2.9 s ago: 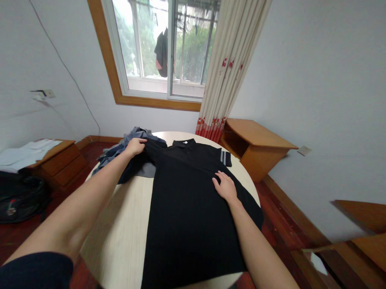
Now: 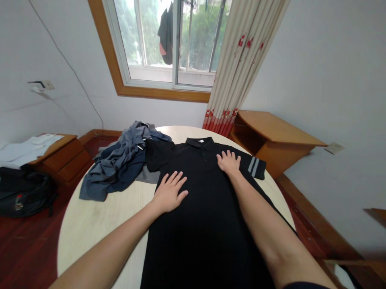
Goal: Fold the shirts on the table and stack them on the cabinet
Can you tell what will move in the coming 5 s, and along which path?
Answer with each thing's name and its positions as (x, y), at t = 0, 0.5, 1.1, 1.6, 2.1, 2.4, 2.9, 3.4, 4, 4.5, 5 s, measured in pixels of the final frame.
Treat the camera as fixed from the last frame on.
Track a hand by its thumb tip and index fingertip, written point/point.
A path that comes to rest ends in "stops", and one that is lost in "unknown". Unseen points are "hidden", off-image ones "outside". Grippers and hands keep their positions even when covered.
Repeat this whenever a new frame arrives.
left hand: (187, 192)/(187, 179) (191, 154)/(186, 150) (186, 151)/(180, 144) (197, 186)/(194, 172) (194, 187)/(190, 173) (194, 187)/(190, 172) (188, 180)/(190, 173) (152, 154)/(151, 150) (160, 154)/(156, 138) (180, 160)/(179, 155) (175, 152)/(176, 149)
right hand: (218, 155)/(222, 152) (211, 165)/(212, 160) (224, 162)/(232, 159) (224, 163)/(230, 159) (222, 157)/(233, 151) (233, 154)/(237, 151) (189, 170)/(193, 163) (194, 172)/(195, 165) stops

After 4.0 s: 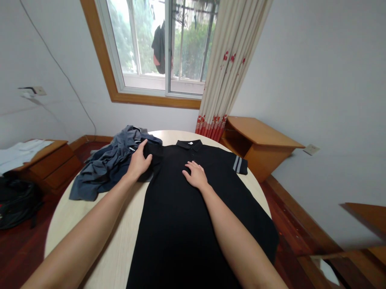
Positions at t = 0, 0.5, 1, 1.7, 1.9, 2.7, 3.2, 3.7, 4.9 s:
left hand: (151, 154)/(147, 140) (170, 160)/(169, 157) (166, 154)/(167, 151) (172, 158)/(168, 151) (162, 167)/(162, 161) (155, 168)/(151, 172) (156, 170)/(160, 170) (153, 169)/(158, 170) (176, 154)/(173, 147)

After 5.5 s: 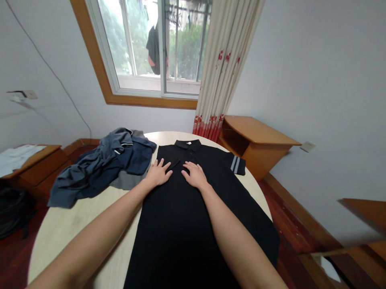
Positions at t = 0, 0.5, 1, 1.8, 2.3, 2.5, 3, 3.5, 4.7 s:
black polo shirt with striped cuff: (189, 201) (189, 201) (190, 202) (191, 199) (194, 199) (195, 199) (193, 199) (194, 198) (188, 192)

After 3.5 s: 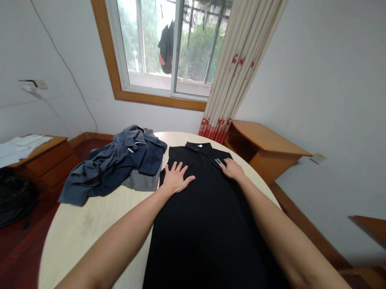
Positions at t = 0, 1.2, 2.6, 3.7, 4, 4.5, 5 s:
black polo shirt with striped cuff: (203, 203) (198, 197) (208, 211) (210, 211) (210, 212) (214, 213) (216, 215)
right hand: (220, 163)/(223, 160) (219, 154)/(220, 156) (195, 188)/(194, 186) stops

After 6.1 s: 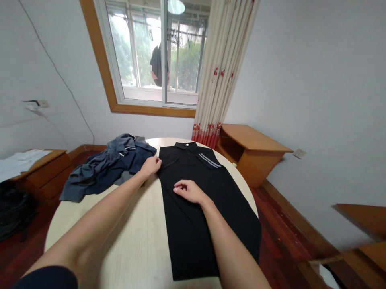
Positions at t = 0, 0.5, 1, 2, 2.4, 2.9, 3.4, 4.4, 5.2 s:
right hand: (174, 190)/(173, 188) (175, 209)/(171, 201) (168, 203)/(161, 206) (169, 208)/(173, 213) (170, 208)/(175, 213) (172, 209)/(177, 212) (173, 207)/(176, 211) (169, 206)/(178, 206) (184, 235)/(188, 228)

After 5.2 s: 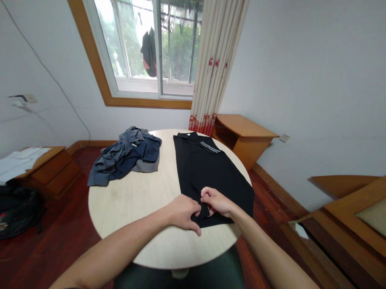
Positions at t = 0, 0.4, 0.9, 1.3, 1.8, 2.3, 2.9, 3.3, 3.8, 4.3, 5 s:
black polo shirt with striped cuff: (208, 176) (208, 175) (207, 176) (208, 176) (206, 174) (202, 167) (197, 166) (195, 166) (195, 170) stops
left hand: (202, 235)/(195, 217) (197, 227)/(194, 224) (199, 210)/(198, 198) (206, 223)/(204, 194) (206, 219)/(204, 193) (194, 206)/(197, 191) (190, 211)/(189, 202) (181, 210)/(182, 209) (185, 188)/(186, 184) (186, 194)/(184, 178) (184, 193)/(184, 179)
right hand: (199, 200)/(201, 196) (204, 207)/(203, 204) (196, 186)/(197, 187) (178, 170)/(178, 163) (174, 154)/(178, 148) (170, 149)/(173, 143) (170, 145)/(172, 142) (181, 157)/(181, 152) (199, 169)/(199, 164) (215, 171)/(213, 170) (228, 181)/(233, 180)

